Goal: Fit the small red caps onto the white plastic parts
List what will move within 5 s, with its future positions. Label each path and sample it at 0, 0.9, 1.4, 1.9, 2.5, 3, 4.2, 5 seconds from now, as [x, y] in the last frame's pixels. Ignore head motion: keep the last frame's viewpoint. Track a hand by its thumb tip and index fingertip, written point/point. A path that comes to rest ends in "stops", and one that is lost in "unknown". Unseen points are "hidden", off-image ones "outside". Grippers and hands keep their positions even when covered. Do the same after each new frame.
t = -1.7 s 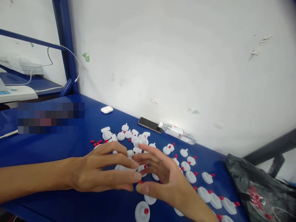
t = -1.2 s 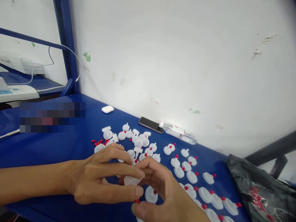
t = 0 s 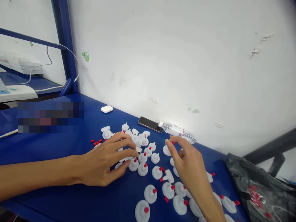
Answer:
small red cap: hidden [156, 160] [156, 160] [156, 161] [161, 161] [153, 149] [144, 155] hidden
left hand: [127, 159]/[138, 160] [127, 160]/[140, 158] [132, 164]/[141, 157] [131, 163]/[140, 158] [132, 163]/[141, 158] [131, 163]/[141, 158] [132, 164]/[142, 159] [131, 167]/[142, 161]
right hand: [168, 142]/[168, 145] [160, 148]/[159, 152] [155, 152]/[151, 152] [158, 160]/[153, 163] [164, 161]/[155, 162] [158, 153]/[149, 146] [145, 159]/[143, 155] [143, 162]/[140, 158]

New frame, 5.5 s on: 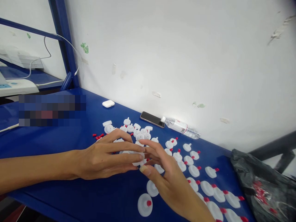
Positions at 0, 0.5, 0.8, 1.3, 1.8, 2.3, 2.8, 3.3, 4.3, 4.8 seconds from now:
white plastic spout lid: [138, 158] [141, 164] [144, 170] [150, 166] [170, 147] [174, 149] [169, 157] [157, 156] stops
small red cap: [167, 165] [167, 165] [167, 165] [167, 165] [167, 165] [167, 165] [167, 165] [167, 165] [157, 156] [151, 151]
left hand: [133, 164]/[142, 160] [132, 171]/[142, 167] [130, 174]/[140, 171] [128, 153]/[141, 158] [128, 151]/[141, 157] [129, 151]/[141, 149] [132, 154]/[143, 150] [131, 161]/[143, 152] [131, 148]/[143, 145] [137, 151]/[144, 144]
right hand: [139, 166]/[138, 143] [129, 178]/[132, 154] [133, 188]/[138, 153] [139, 176]/[152, 158] [168, 138]/[165, 147] [165, 140]/[164, 146] [162, 141]/[162, 149] [162, 144]/[159, 146] [170, 154]/[167, 158] [154, 153]/[150, 153]

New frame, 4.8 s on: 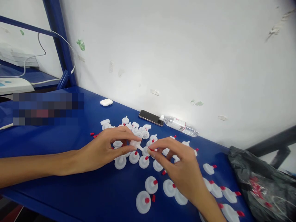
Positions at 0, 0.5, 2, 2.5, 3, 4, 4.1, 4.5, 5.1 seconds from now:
white plastic spout lid: [136, 144] [136, 150] [173, 137] [171, 141] [183, 133] [168, 142] [168, 142] [167, 147] [168, 151]
white plastic spout lid: hidden hidden hidden hidden hidden [115, 152] [112, 153] [110, 155] [108, 156]
small red cap: [149, 149] [145, 155] hidden hidden hidden hidden hidden hidden hidden
left hand: [135, 149]/[142, 142] [136, 155]/[142, 147] [123, 151]/[139, 155] [124, 151]/[138, 158] [126, 144]/[137, 146] [126, 139]/[131, 141] [126, 140]/[130, 142] [125, 144]/[129, 144] [126, 144]/[128, 145]
right hand: [151, 151]/[148, 151] [143, 157]/[143, 156] [166, 141]/[166, 128] [161, 146]/[161, 136] [182, 130]/[179, 129] [168, 140]/[167, 146] [168, 140]/[167, 147] [166, 143]/[164, 148] [196, 149]/[195, 148]

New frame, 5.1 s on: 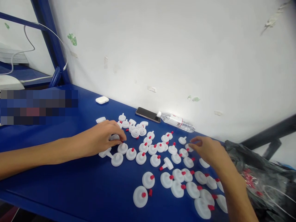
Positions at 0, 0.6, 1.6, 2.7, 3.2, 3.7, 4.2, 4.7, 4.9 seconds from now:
white plastic spout lid: [182, 140] [181, 141] [177, 126] [174, 128] [150, 143] [138, 155] [139, 153] [138, 155] [136, 157]
white plastic spout lid: [105, 152] [105, 152] [105, 152] [101, 172] [108, 176] [99, 167] [102, 171] [105, 175] [117, 180]
left hand: [122, 142]/[125, 142] [122, 143]/[124, 146] [121, 142]/[124, 145] [124, 131]/[132, 130] [126, 137]/[133, 135] [127, 150]/[136, 150] [128, 151]/[138, 150] [124, 151]/[133, 151] [121, 151]/[131, 154]
right hand: [192, 144]/[192, 143] [184, 139]/[181, 139] [181, 127]/[183, 129] [173, 129]/[173, 126] [150, 146]/[149, 135] [135, 159]/[137, 150] [138, 156]/[139, 145] [140, 157]/[137, 146] [139, 159]/[133, 148]

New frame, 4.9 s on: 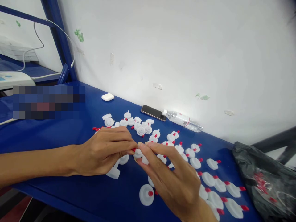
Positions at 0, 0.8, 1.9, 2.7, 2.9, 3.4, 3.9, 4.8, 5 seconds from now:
white plastic spout lid: [145, 157] [143, 160] [168, 144] [159, 158] [159, 156] [159, 163] [159, 163] [159, 163] hidden
white plastic spout lid: [113, 172] [113, 172] [113, 172] [113, 172] [113, 172] [123, 175] hidden hidden hidden
small red cap: [134, 150] [133, 153] [162, 139] [156, 150] [154, 153] [151, 160] stops
left hand: [129, 149]/[139, 153] [122, 150]/[135, 158] [134, 152]/[141, 145] [132, 147]/[139, 146] [132, 147]/[140, 145] [131, 181]/[142, 166] [133, 171]/[132, 166] [135, 169]/[129, 163] [135, 170]/[129, 164]
right hand: [146, 158]/[141, 146] [144, 160]/[139, 148] [161, 140]/[162, 140] [159, 144]/[155, 144] [160, 142]/[157, 142] [161, 141]/[159, 142] [158, 142]/[157, 147] [156, 146]/[158, 155] [156, 147]/[158, 156]

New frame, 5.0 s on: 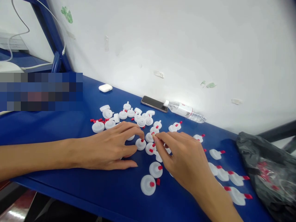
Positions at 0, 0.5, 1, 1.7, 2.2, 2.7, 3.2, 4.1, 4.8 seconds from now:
left hand: [135, 162]/[128, 155] [136, 157]/[127, 158] [135, 156]/[129, 157] [135, 156]/[129, 157] [134, 155]/[130, 157] [135, 156]/[131, 158] [133, 156]/[132, 158] [133, 159]/[133, 162] [134, 147]/[139, 149]
right hand: [157, 138]/[159, 147] [155, 140]/[156, 148] [155, 140]/[155, 148] [155, 141]/[154, 147] [154, 142]/[154, 148] [154, 143]/[154, 149] [156, 144]/[153, 147] [156, 145]/[154, 149] [154, 141]/[155, 145]

